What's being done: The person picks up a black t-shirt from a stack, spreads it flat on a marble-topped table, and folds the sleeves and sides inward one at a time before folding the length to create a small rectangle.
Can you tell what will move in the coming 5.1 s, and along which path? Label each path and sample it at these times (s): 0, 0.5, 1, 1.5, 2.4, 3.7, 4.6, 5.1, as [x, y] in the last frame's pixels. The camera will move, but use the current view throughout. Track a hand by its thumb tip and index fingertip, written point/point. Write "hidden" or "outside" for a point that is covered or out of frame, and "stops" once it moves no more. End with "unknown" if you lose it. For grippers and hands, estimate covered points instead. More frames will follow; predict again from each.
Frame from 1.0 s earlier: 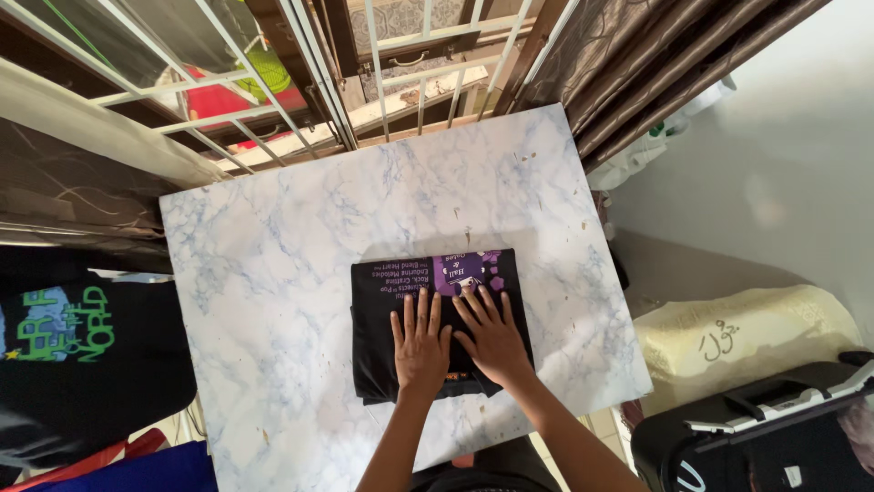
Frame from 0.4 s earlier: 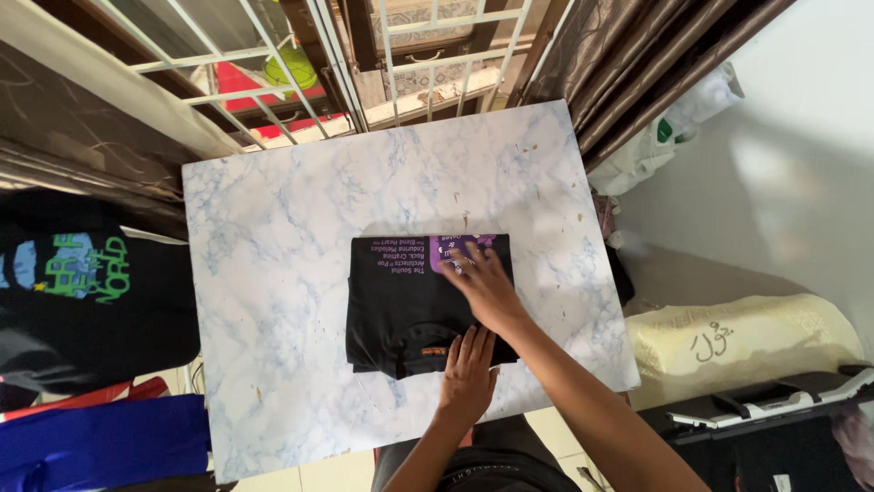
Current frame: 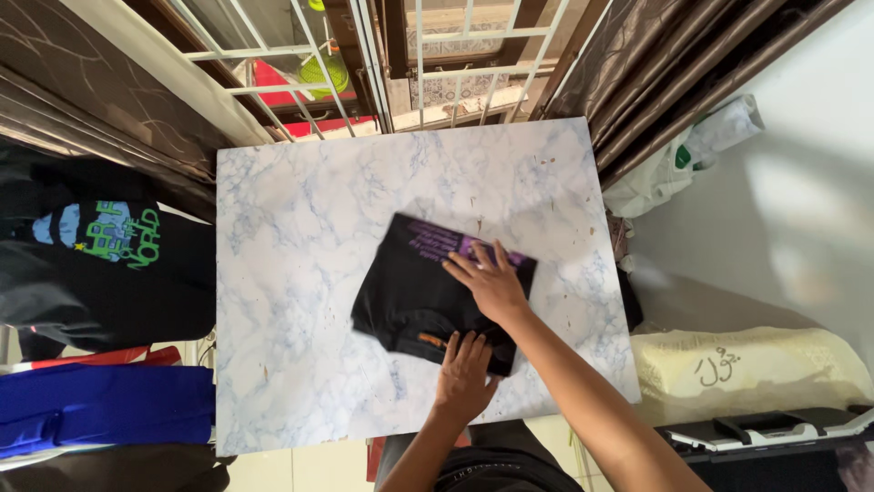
black t-shirt with purple print: [444, 294] [489, 303] [467, 306] [451, 301] [441, 290] [450, 327] stops
left hand: [497, 377]/[486, 341] [480, 345]/[458, 313] [458, 372]/[453, 330] [399, 312]/[391, 292] [402, 274]/[394, 254] [449, 366]/[427, 336] [512, 334]/[503, 336] [509, 335]/[502, 334]
right hand: [478, 281]/[446, 260] [498, 341]/[514, 336] [501, 361]/[518, 322] [530, 302]/[537, 289] [498, 261]/[506, 248] [535, 374]/[538, 371] [541, 344]/[535, 336] [520, 340]/[513, 332]

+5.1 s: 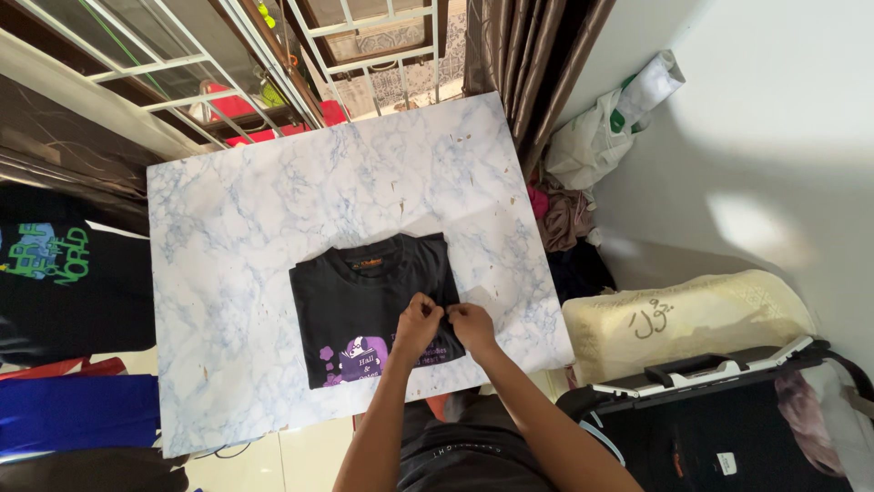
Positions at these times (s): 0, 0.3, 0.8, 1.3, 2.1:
left hand: [439, 309]/[433, 309] [454, 296]/[430, 293] [446, 311]/[429, 288] [438, 311]/[425, 290] [432, 308]/[422, 290]
right hand: [453, 313]/[449, 307] [450, 329]/[442, 323] [471, 305]/[476, 297] [445, 311]/[451, 296] [437, 306]/[445, 294]

